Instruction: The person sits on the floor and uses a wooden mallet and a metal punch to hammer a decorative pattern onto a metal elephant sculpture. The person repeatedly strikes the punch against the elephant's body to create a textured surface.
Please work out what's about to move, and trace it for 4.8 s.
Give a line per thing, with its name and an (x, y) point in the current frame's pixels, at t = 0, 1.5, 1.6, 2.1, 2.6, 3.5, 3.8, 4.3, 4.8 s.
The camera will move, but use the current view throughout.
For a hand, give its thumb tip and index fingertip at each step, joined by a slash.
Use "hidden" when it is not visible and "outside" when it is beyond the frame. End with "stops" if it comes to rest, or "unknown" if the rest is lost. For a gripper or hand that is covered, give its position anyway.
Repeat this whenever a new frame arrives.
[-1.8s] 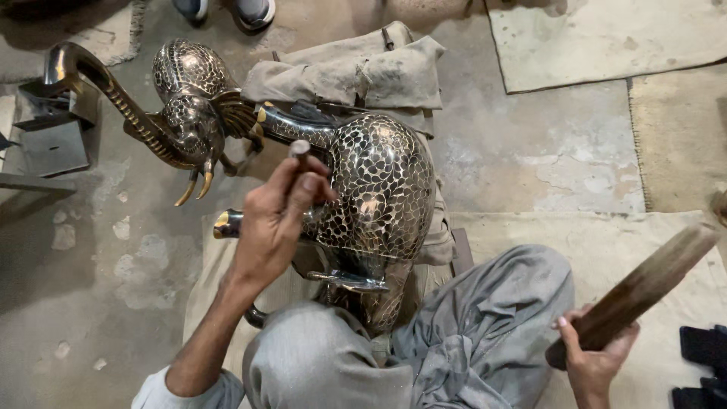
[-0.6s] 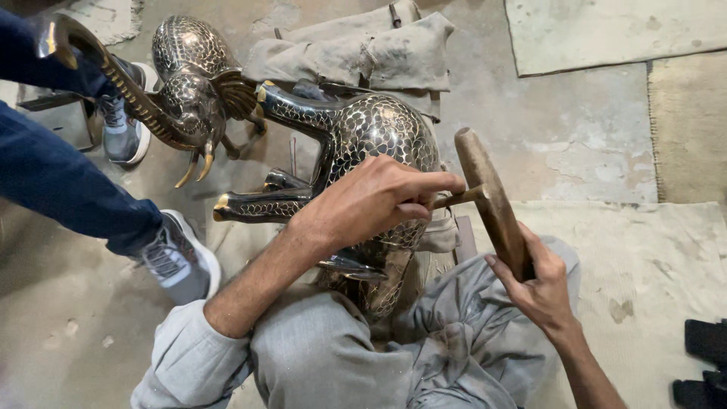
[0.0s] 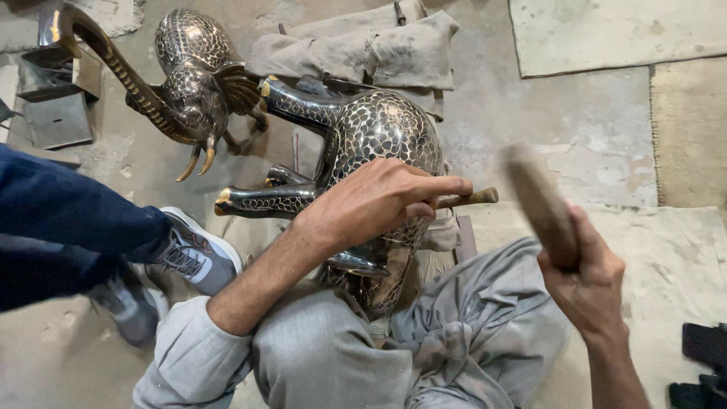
wooden mallet stick: (543, 208) (528, 176) (636, 154) (606, 154) (630, 149) (541, 177) (628, 157) (626, 168) (637, 172)
right hand: (547, 252)/(576, 206) (544, 225)/(565, 177) (544, 219)/(586, 170) (536, 220)/(575, 177) (543, 216)/(588, 158) (557, 211)/(578, 169) (555, 208)/(604, 160) (549, 213)/(591, 168) (549, 210)/(591, 162)

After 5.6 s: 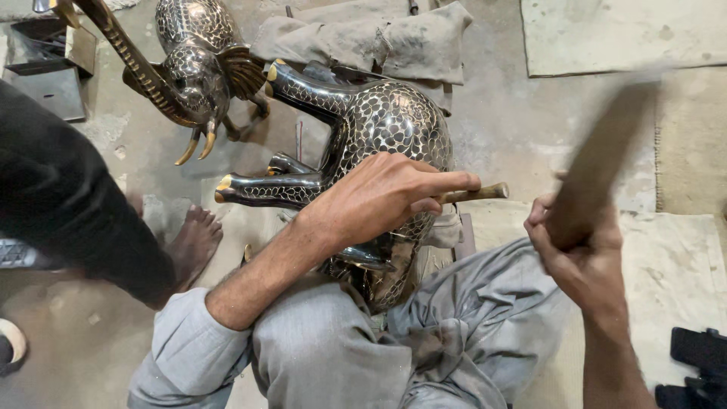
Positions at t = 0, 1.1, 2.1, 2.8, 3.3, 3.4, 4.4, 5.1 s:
wooden mallet stick: (598, 161) (526, 193) (524, 221) (518, 216) (524, 219) (547, 209) (633, 246) (529, 229)
metal punch: (470, 195) (466, 225) stops
left hand: (441, 214)/(480, 179) (435, 223)/(477, 211) (428, 226)/(469, 211) (433, 223)/(482, 203) (436, 218)/(476, 212) (441, 218)/(478, 213) (433, 216)/(471, 213) (432, 219)/(478, 214)
right hand: (536, 224)/(565, 177) (518, 249)/(555, 212) (533, 245)/(550, 226) (529, 248)/(546, 223) (532, 245)/(556, 218) (535, 240)/(567, 213) (530, 246)/(563, 234) (532, 248)/(554, 229)

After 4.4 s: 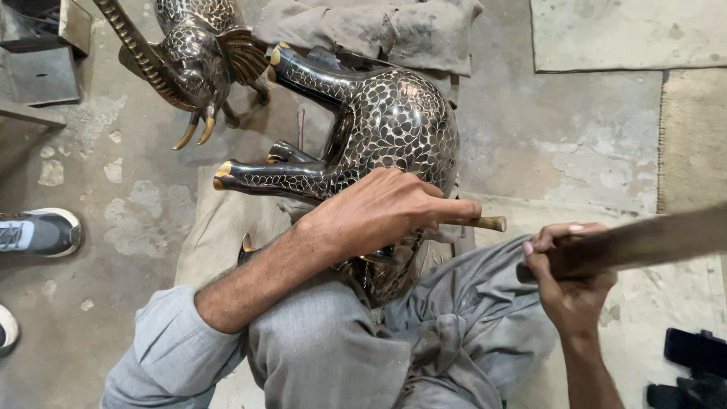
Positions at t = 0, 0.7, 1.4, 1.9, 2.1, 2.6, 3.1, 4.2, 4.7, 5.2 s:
wooden mallet stick: (636, 245) (531, 226) (635, 251) (633, 240) (590, 244) (536, 241) (547, 245) (580, 244) (635, 247) (635, 245)
left hand: (435, 210)/(474, 208) (434, 213)/(481, 209) (438, 220)/(483, 206) (439, 217)/(494, 206) (432, 213)/(491, 209) (434, 209)/(491, 211) (440, 216)/(492, 215) (429, 210)/(489, 205) (434, 207)/(489, 202) (437, 210)/(496, 197)
right hand: (532, 243)/(565, 232) (533, 245)/(556, 226) (550, 248)/(585, 237) (545, 247)/(566, 236) (541, 246)/(555, 237) (531, 263)/(547, 237) (532, 259)/(552, 245) (538, 254)/(556, 246) (541, 258)/(566, 239) (539, 255)/(564, 241)

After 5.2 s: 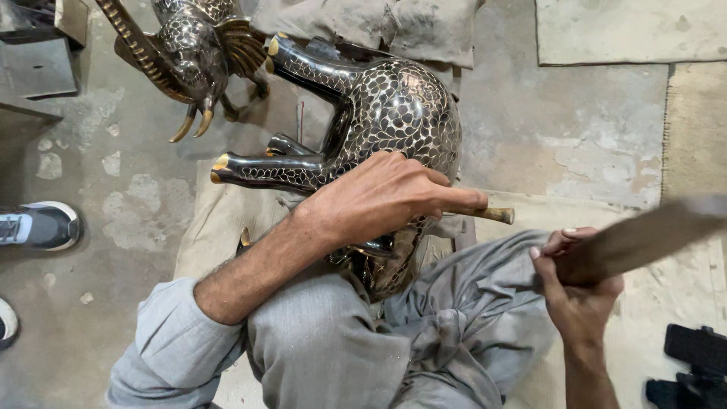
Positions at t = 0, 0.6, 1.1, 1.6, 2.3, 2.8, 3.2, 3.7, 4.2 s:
wooden mallet stick: (638, 241) (535, 231) (516, 232) (582, 197) (550, 192) (550, 187) (655, 189) stops
metal punch: (479, 212) (482, 212) (468, 178) (485, 185) stops
left hand: (437, 205)/(498, 192) (427, 193)/(487, 194) (443, 203)/(473, 160) (457, 201)/(502, 169) (460, 182)/(496, 168) (460, 184)/(496, 171) (459, 182)/(500, 167) (451, 177)/(501, 165) (456, 183)/(497, 171)
right hand: (540, 251)/(566, 237) (533, 261)/(551, 234) (483, 279)/(493, 272) (520, 253)/(553, 226) (531, 237)/(557, 232) (536, 235)/(561, 222) (556, 221)/(573, 216) stops

